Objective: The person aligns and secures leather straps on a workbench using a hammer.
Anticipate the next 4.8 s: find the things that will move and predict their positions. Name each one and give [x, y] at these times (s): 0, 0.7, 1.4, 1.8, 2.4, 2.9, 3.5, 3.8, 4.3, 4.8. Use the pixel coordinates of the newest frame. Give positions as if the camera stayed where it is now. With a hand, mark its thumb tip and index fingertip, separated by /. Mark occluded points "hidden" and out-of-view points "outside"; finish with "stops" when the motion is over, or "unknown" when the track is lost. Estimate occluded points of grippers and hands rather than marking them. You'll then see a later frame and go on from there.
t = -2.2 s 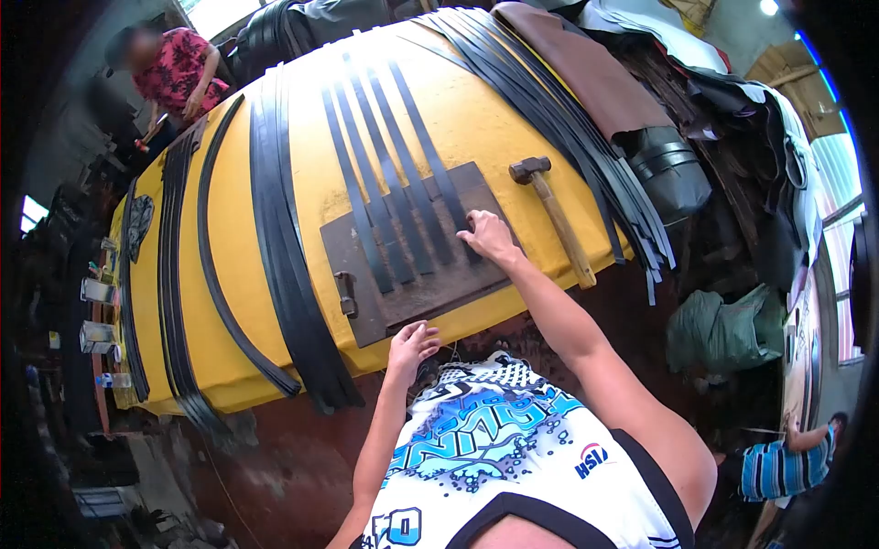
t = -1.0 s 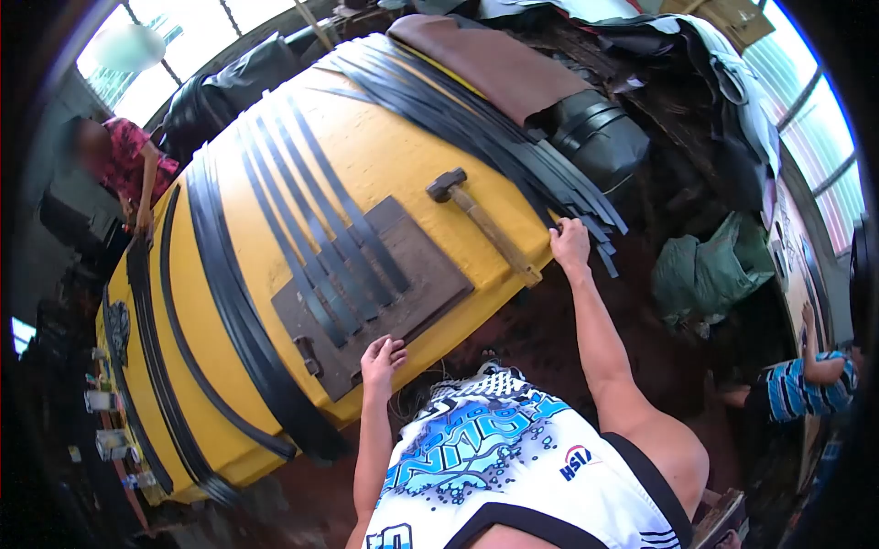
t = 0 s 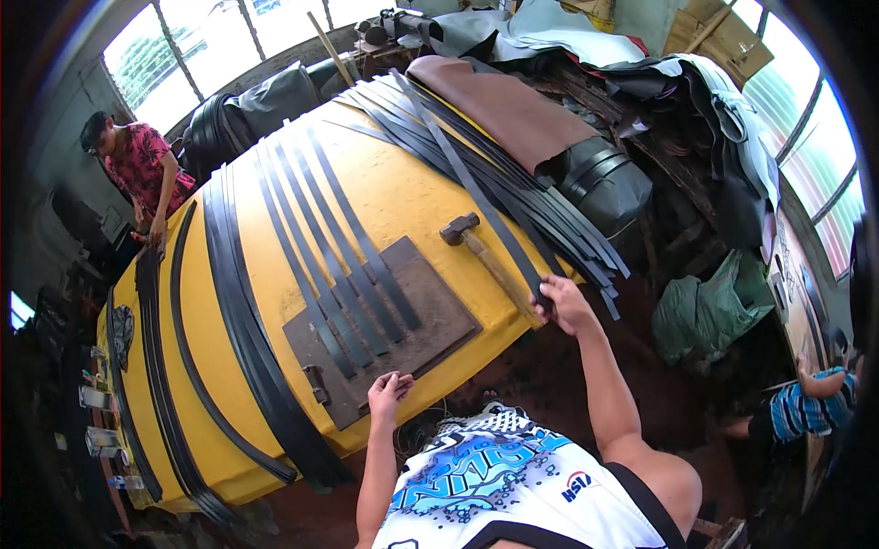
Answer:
wooden-handled hammer: [489, 261] [489, 261] [489, 261] [489, 261] [489, 261] [479, 261] [467, 316] [438, 387] [427, 397] [428, 398]
metal strap-end punch: [317, 384] [317, 384] [317, 384] [317, 384] [317, 384] [314, 379] [308, 374] [334, 352] stops
black leather strap: [470, 185] [469, 213] [420, 259] [427, 271] [370, 221] [375, 238] stops
left hand: [394, 375]/[398, 373] [397, 375]/[402, 374] [474, 356]/[475, 357] [484, 350]/[485, 350] [376, 376]/[377, 372] [314, 385]/[303, 387] [308, 378]/[310, 371] [333, 360]/[329, 351] stops
right hand: [543, 284]/[534, 284] [533, 315]/[519, 313] [515, 442]/[520, 410] [534, 432]/[539, 403] [421, 308]/[429, 284] [463, 271]/[481, 258] [460, 326]/[469, 333] [441, 404]/[448, 412] [430, 417]/[440, 420] [431, 419]/[441, 420]

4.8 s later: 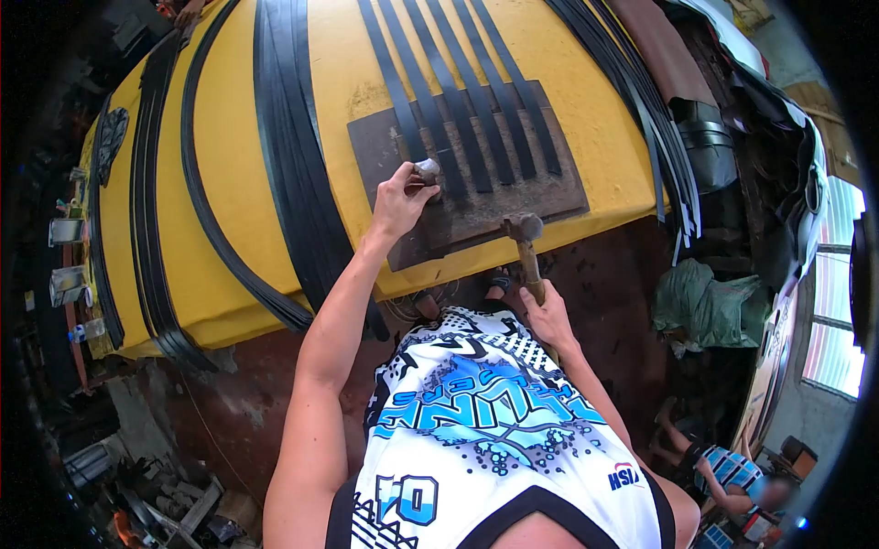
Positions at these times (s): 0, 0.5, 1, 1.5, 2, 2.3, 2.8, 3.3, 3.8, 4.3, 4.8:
wooden-handled hammer: [529, 265] [530, 263] [613, 218] [505, 235] [530, 251] [528, 251] [527, 251] [527, 253] [521, 244] [489, 231] [540, 254]
metal strap-end punch: [429, 176] [429, 182] [427, 192] [424, 182] [427, 169] [430, 194] [403, 172] [425, 180] [431, 187] [425, 198] [432, 158]
left hand: [434, 186]/[426, 175] [435, 193]/[425, 181] [435, 199]/[426, 188] [429, 190]/[423, 181] [436, 177]/[429, 167] [435, 198]/[428, 186] [419, 179]/[411, 172] [433, 190]/[423, 181] [439, 195]/[427, 187] [435, 198]/[427, 186] [444, 167]/[437, 158]
right hand: [524, 290]/[528, 294] [527, 288]/[530, 293] [583, 271]/[553, 248] [517, 256]/[519, 279] [540, 267]/[539, 289] [538, 270]/[536, 290] [535, 273]/[536, 292] [534, 275]/[537, 291] [532, 271]/[535, 288] [504, 256]/[513, 264] [546, 274]/[546, 292]

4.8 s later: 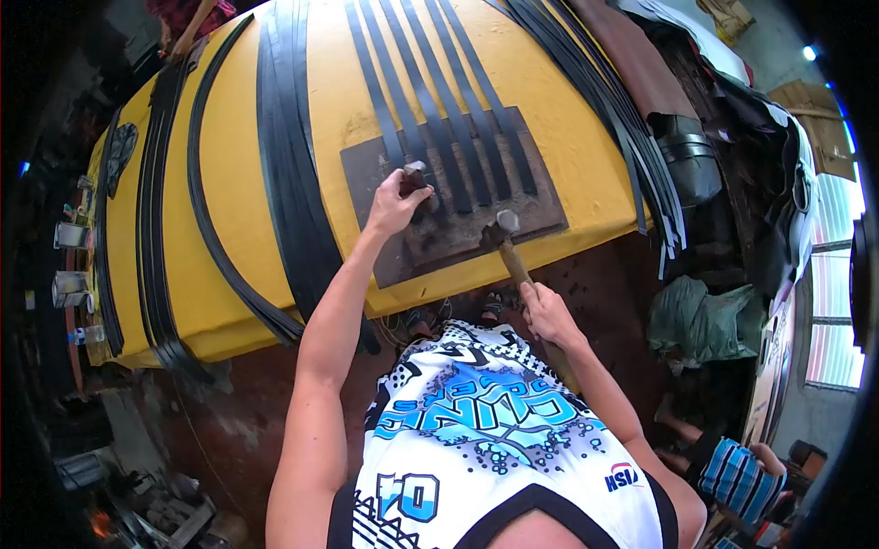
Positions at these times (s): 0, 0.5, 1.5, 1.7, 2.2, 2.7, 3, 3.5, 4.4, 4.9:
wooden-handled hammer: [516, 268] [513, 271] [618, 221] [480, 234] [526, 262] [525, 264] [525, 262] [513, 227] [555, 257] [574, 228]
metal strap-end punch: [415, 181] [430, 185] [438, 203] [430, 209] [449, 175] [458, 177] [462, 182] [456, 200] [480, 169] [486, 183]
left hand: [426, 189]/[419, 181] [439, 195]/[432, 189] [444, 210]/[433, 201] [442, 210]/[434, 202] [457, 183]/[450, 175] [465, 187]/[457, 179] [467, 194]/[460, 185] [466, 203]/[460, 194] [485, 180]/[477, 172] [492, 193]/[482, 182]
right hand: [523, 285]/[525, 304] [520, 290]/[524, 304] [577, 255]/[546, 251] [492, 250]/[503, 257] [534, 281]/[538, 302] [535, 282]/[539, 303] [536, 281]/[540, 301] [528, 238]/[529, 247] [566, 272]/[562, 296] [588, 252]/[575, 272]

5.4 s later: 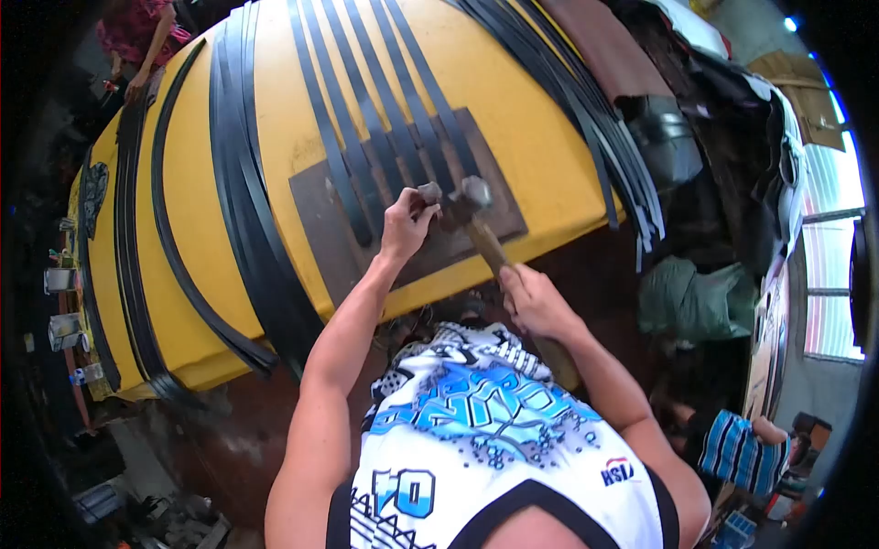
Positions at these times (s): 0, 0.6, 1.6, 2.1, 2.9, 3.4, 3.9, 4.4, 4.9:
wooden-handled hammer: [490, 250] [523, 264] [505, 244] [541, 268] [542, 255] [558, 231] [583, 204] [573, 210] [666, 199]
metal strap-end punch: [427, 196] [448, 172] [452, 181] [473, 157] [480, 157] [480, 162] [482, 161] [483, 160] [486, 172]
left hand: [430, 204]/[421, 197] [454, 183]/[444, 175] [454, 195]/[444, 186] [480, 167]/[469, 161] [485, 170]/[473, 163] [483, 175]/[476, 167] [483, 175]/[472, 165] [485, 176]/[475, 166] [488, 183]/[478, 175]
right hand: [504, 269]/[509, 286] [533, 280]/[529, 302] [521, 266]/[521, 292] [553, 286]/[551, 311] [555, 273]/[553, 298] [572, 252]/[563, 276] [600, 221]/[581, 248] [591, 226]/[570, 251] [629, 229]/[595, 213]

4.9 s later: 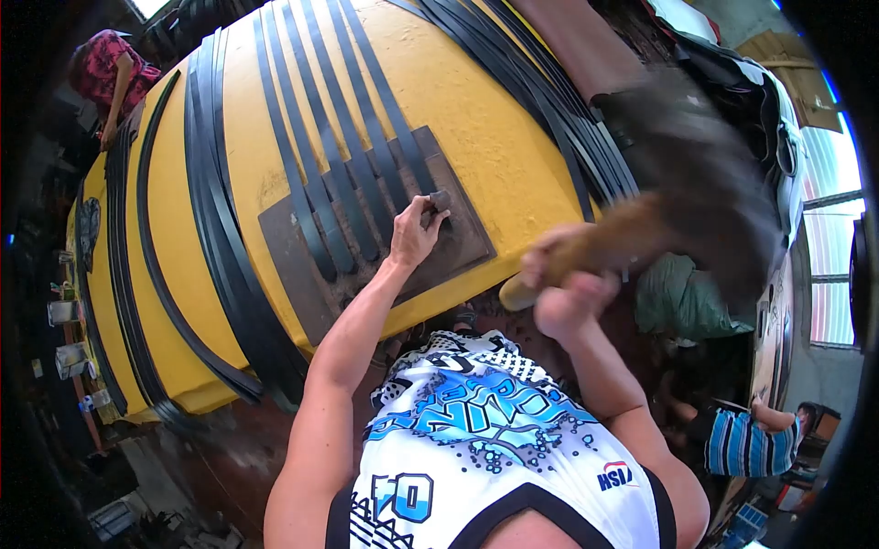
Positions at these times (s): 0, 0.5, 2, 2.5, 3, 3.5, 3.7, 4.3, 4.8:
wooden-handled hammer: [621, 236] [537, 249] [528, 187] stops
metal strap-end punch: [437, 203] [410, 203] hidden hidden hidden [310, 297] stops
black leather strap: [396, 117] [396, 117] [369, 103] [350, 106] [325, 113] hidden hidden hidden hidden
bunch of black leather straps: [336, 137] [336, 137] [328, 136] [318, 130] [302, 130] [284, 137] [281, 141] [256, 130] [229, 181]
left hand: [444, 211]/[433, 203] [415, 208]/[410, 205] [326, 254]/[302, 238] [337, 252]/[309, 239] [327, 251]/[308, 240] [304, 244]/[302, 241] [304, 245]/[304, 243] [287, 228]/[294, 237] [251, 337]/[256, 350]
right hand: [565, 282]/[536, 255] [542, 262]/[541, 279] [392, 216]/[412, 190] [368, 228]/[386, 198] [336, 233]/[359, 214] [334, 222]/[331, 231] [330, 224]/[329, 233] [280, 246]/[293, 241] [223, 204]/[236, 202]

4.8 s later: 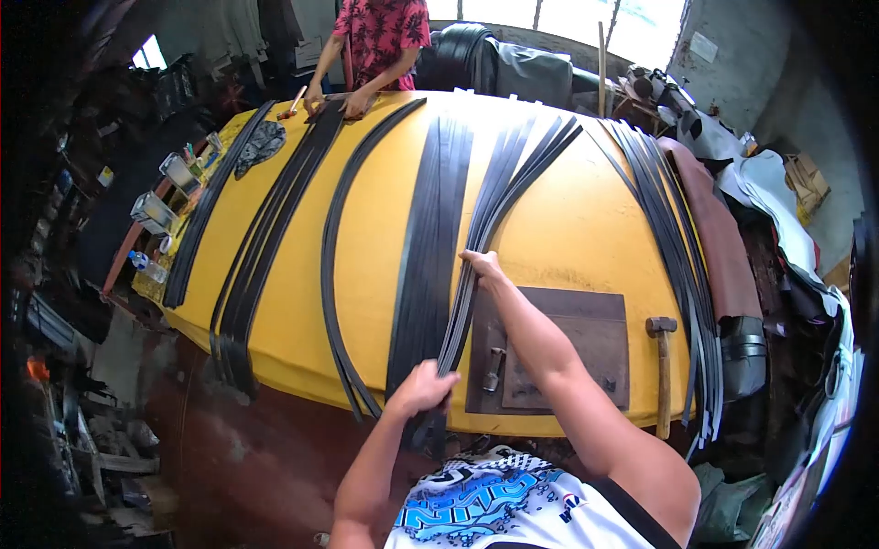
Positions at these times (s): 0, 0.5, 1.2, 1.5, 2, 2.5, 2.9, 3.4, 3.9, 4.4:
bunch of black leather straps: [479, 240] [435, 299] [459, 305] [463, 311] [491, 282] stops
small leather offcuts: [570, 386] [570, 386] [570, 386] [570, 386] [570, 386] [572, 409] hidden hidden hidden [584, 458]
left hand: [457, 376]/[448, 388] [403, 501]/[399, 504] [452, 433]/[445, 438] [462, 420]/[444, 420] [454, 434]/[444, 427] [567, 420]/[572, 400] [587, 418]/[589, 397] [595, 446]/[602, 434] [598, 454]/[601, 444] [590, 457]/[593, 449]
right hand: [460, 252]/[466, 259] [442, 258]/[463, 236] [452, 243]/[471, 227] [505, 333]/[515, 317] [615, 397]/[623, 387] [574, 421]/[577, 403] [651, 411]/[652, 408] [711, 393]/[715, 388] [714, 381]/[712, 378] [713, 369]/[711, 368]

